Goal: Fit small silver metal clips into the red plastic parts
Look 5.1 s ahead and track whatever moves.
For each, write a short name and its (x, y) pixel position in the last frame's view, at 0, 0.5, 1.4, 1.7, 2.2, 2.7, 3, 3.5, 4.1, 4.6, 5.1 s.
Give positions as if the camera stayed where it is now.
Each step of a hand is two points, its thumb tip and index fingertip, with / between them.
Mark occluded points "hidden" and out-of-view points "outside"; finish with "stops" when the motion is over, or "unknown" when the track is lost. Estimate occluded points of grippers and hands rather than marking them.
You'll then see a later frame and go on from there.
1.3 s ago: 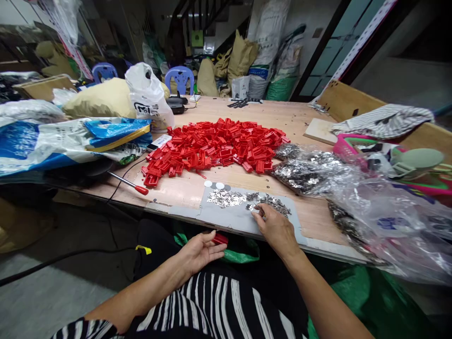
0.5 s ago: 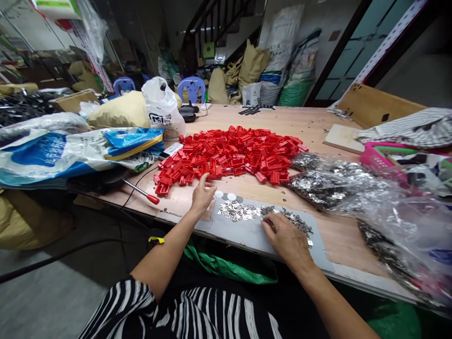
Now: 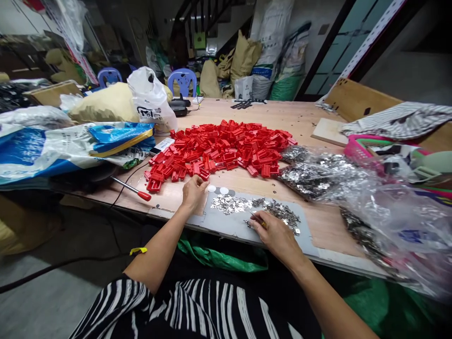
red plastic housing: hidden (206, 182) (222, 217) (226, 219) (233, 237) (222, 224) (225, 229) (224, 231) (229, 238) (229, 240) (225, 235)
small yellow-handled screwdriver: (256, 219) (260, 226) (250, 220) (249, 222) (250, 228) (254, 228) (247, 231) (247, 230) (245, 230) (243, 233) (242, 228)
small silver metal clip: (248, 223) (248, 224) (238, 217) (234, 218) (234, 224) (237, 224) (235, 228) (235, 227) hidden hidden hidden
left hand: (208, 180)/(205, 181) (209, 183)/(209, 184) (224, 223)/(226, 210) (232, 228)/(226, 215) (229, 230)/(233, 219) (229, 233)/(219, 212) (228, 234)/(226, 216) (229, 235)/(226, 221) (233, 241)/(235, 231) (235, 246)/(232, 233) (230, 242)/(221, 227)
right hand: (253, 220)/(253, 221) (252, 224)/(251, 224) (239, 216)/(238, 216) (237, 219)/(237, 219) (239, 228)/(236, 227) (244, 229)/(242, 228) (241, 233)/(237, 233) (239, 230)/(234, 230) (234, 234)/(240, 232) (237, 237)/(235, 234) (238, 232)/(237, 230)

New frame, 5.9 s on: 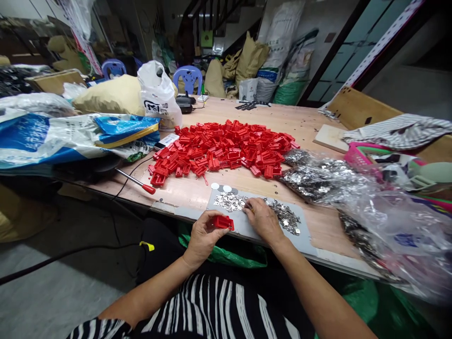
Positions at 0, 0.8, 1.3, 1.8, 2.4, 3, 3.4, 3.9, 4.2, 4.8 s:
red plastic housing: (223, 223) (229, 225) (226, 221) (229, 221) (232, 227) (228, 219) stops
small yellow-handled screwdriver: hidden hidden (264, 209) (251, 227) (250, 238) (248, 229) (239, 226) (235, 225) (241, 225) (235, 225)
small silver metal clip: hidden hidden (256, 205) (240, 223) (239, 233) hidden hidden hidden hidden hidden
left hand: (229, 229)/(223, 217) (234, 231)/(226, 216) (230, 224)/(224, 210) (233, 221)/(230, 207) (234, 230)/(235, 214) (232, 226)/(236, 212) stops
right hand: (247, 208)/(245, 207) (246, 208)/(245, 206) (256, 207)/(254, 206) (244, 226)/(238, 226) (241, 239)/(237, 237) (245, 229)/(239, 225) (241, 227)/(236, 225) (238, 225)/(232, 225) (241, 226)/(237, 223) (239, 227)/(235, 228)

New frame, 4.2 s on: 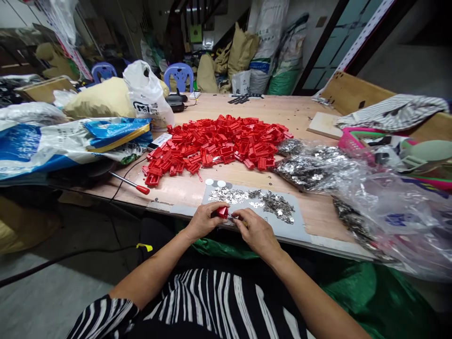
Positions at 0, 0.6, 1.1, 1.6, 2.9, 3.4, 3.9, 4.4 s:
red plastic housing: hidden hidden hidden hidden hidden hidden (216, 190) (225, 211)
small yellow-handled screwdriver: (235, 218) (230, 219) (237, 217) hidden hidden (255, 211) (257, 209) (245, 215)
small silver metal clip: hidden hidden hidden hidden hidden (248, 210) (246, 205) (236, 212)
left hand: (227, 221)/(231, 207) (226, 219)/(231, 206) (225, 218)/(222, 209) (220, 213)/(221, 215) (217, 212)/(216, 212) (198, 173)/(198, 168) (215, 195)/(217, 190) (224, 218)/(228, 201)
right hand: (236, 219)/(231, 216) (233, 220)/(231, 221) (238, 220)/(232, 213) (234, 224)/(227, 213) (257, 205)/(257, 205) (252, 209)/(252, 209) (247, 206)/(246, 207) (238, 212)/(236, 212)

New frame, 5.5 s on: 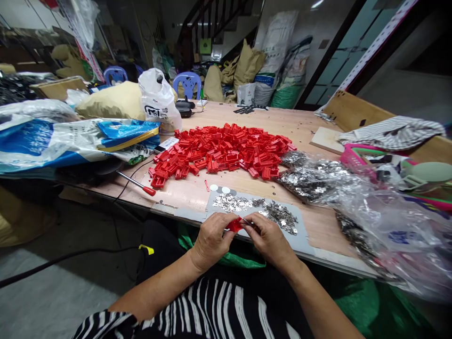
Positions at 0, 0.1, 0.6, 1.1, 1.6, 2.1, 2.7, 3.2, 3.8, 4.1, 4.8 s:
red plastic housing: (235, 225) (235, 225) (237, 226) (238, 235) (239, 242) (223, 219) stops
small yellow-handled screwdriver: (251, 225) (251, 225) (255, 224) (252, 231) (252, 234) hidden hidden hidden (248, 215) (246, 221) (243, 220)
left hand: (233, 228)/(240, 218) (232, 228)/(239, 218) (237, 230)/(242, 219) (242, 239)/(245, 229) (243, 250)/(240, 234) (227, 223)/(223, 211) (227, 222)/(222, 211) (225, 222)/(221, 211) (226, 218)/(224, 207) (227, 216)/(227, 202) (231, 226)/(230, 211)
right hand: (244, 223)/(241, 226) (245, 222)/(242, 226) (243, 224)/(246, 221) (242, 231)/(245, 227) (248, 241)/(243, 233) (243, 210)/(240, 209) (240, 208)/(238, 208) (239, 208)/(237, 208) (239, 213)/(237, 215) (238, 219)/(235, 222) (245, 225)/(235, 218)

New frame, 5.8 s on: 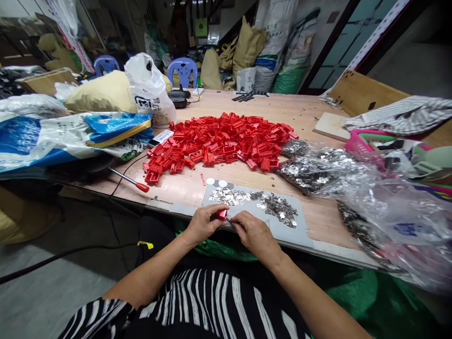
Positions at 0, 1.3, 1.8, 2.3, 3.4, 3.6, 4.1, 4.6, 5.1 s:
red plastic housing: (222, 215) (229, 224) (230, 227) (228, 241) hidden hidden hidden hidden hidden
red plastic housing: hidden hidden hidden hidden hidden (196, 172) (219, 201) (222, 214) (223, 223)
small yellow-handled screwdriver: (230, 221) hidden hidden hidden (257, 213) (258, 213) (259, 214) (248, 216) (247, 218)
small silver metal clip: hidden hidden hidden hidden (249, 216) (249, 216) (243, 212) (235, 215) (234, 215)
left hand: (225, 222)/(230, 207) (224, 216)/(229, 217) (225, 219)/(228, 221) (224, 235)/(228, 237) (201, 169)/(198, 164) (200, 174)/(199, 172) (220, 210)/(223, 206) (226, 217)/(222, 202) (221, 214)/(228, 215)
right hand: (234, 222)/(230, 223) (239, 225)/(230, 218) (241, 222)/(231, 219) (265, 209)/(263, 204) (251, 212)/(249, 211) (251, 213)/(248, 211) (247, 211)/(246, 212) (236, 215)/(236, 216) (238, 217)/(235, 216)

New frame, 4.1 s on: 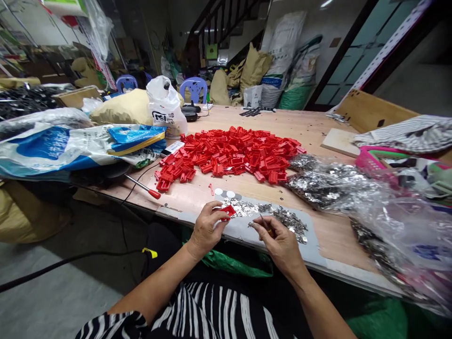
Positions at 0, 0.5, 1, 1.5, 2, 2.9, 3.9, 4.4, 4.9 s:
red plastic housing: (227, 212) (231, 225) (232, 234) (235, 243) (235, 241) (239, 240) (224, 225) stops
small yellow-handled screwdriver: (268, 227) (256, 228) (255, 230) (253, 237) (258, 235) (258, 237) hidden hidden (260, 216)
small silver metal clip: (251, 224) (243, 227) (243, 226) (241, 235) (243, 235) hidden hidden hidden hidden
left hand: (228, 220)/(232, 217) (235, 228)/(231, 213) (229, 225)/(236, 227) (236, 232)/(240, 239) (235, 231)/(237, 230) (244, 250)/(245, 234) (225, 229)/(223, 217) (227, 229)/(224, 218) (224, 227)/(223, 213)
right hand: (255, 223)/(254, 224) (244, 227)/(244, 228) (246, 229)/(243, 227) (244, 237)/(240, 240) (245, 235)/(248, 236) (245, 237)/(249, 235) (245, 216)/(245, 216) (246, 215)/(247, 217) (250, 215)/(252, 217)

